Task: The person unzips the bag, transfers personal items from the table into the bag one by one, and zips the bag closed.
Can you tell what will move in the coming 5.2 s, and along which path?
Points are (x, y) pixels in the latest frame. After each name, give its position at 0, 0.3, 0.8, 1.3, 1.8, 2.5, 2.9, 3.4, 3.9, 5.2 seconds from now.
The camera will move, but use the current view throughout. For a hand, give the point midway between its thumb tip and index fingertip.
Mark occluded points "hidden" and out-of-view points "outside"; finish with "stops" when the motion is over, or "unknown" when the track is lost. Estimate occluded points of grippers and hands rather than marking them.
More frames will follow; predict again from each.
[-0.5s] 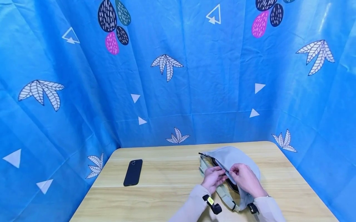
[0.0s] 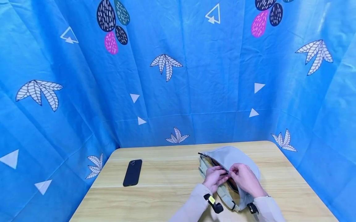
left hand: (224, 170) (225, 172) (226, 172) (227, 173) (226, 170) (206, 168) (181, 163) (155, 162) (134, 166) (132, 173)

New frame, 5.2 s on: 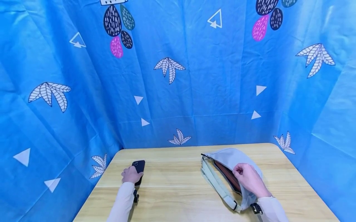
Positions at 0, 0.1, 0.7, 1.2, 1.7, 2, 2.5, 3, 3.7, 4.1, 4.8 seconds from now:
black smartphone: (137, 171) (137, 171) (137, 174) (138, 174) (141, 175) (143, 175) (145, 175) (148, 174) (152, 174) (155, 173) (161, 172)
left hand: (135, 173) (135, 173) (133, 173) (132, 175) (134, 176) (135, 175) (138, 174) (140, 174) (145, 173) (148, 173) (153, 172)

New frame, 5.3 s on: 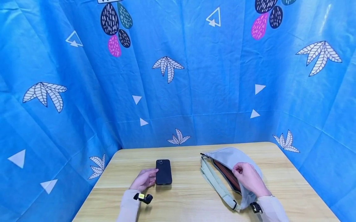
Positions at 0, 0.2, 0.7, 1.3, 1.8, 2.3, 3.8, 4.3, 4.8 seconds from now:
black smartphone: (164, 172) (166, 172) (169, 172) (174, 171) (180, 171) (184, 171) (202, 173) (206, 173) (210, 174)
left hand: (156, 172) (158, 172) (161, 171) (167, 171) (172, 171) (176, 171) (194, 172) (198, 172) (202, 172)

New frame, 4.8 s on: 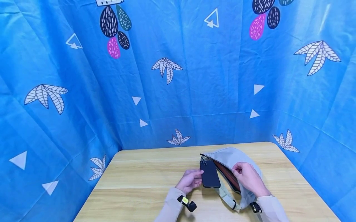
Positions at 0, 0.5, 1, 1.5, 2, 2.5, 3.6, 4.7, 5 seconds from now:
black smartphone: (210, 174) (213, 174) (216, 172) (219, 170) (222, 170) (224, 170) (226, 169) hidden hidden
left hand: (202, 173) (205, 172) (207, 172) (210, 170) (215, 169) (218, 169) (224, 171) (228, 173) (228, 171)

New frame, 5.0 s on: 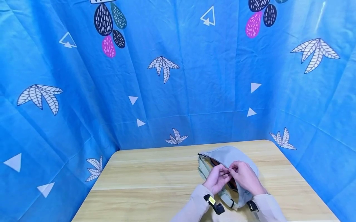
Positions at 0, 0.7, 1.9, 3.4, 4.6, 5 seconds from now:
gray waist bag with green strap: (233, 160) (233, 161) (233, 161) (232, 169) (234, 170) (230, 169)
left hand: (225, 170) (229, 170) (227, 169) (190, 154) (200, 150) (197, 153)
right hand: (228, 171) (228, 172) (227, 172) (243, 175) (254, 176) (252, 174)

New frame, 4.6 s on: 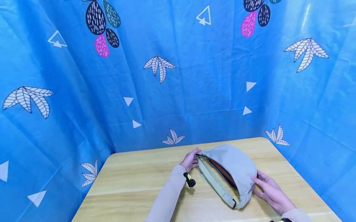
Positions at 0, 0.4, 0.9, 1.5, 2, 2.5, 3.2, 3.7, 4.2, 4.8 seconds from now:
gray waist bag with green strap: (233, 168) (228, 168) (217, 169) (199, 169) (196, 169) stops
left hand: (197, 150) (195, 153) (183, 162) (166, 173) (164, 176) (164, 178) stops
right hand: (252, 174) (250, 171) (238, 166) (216, 160) (211, 156) (202, 148) (173, 173) (174, 178) (173, 182) (171, 182)

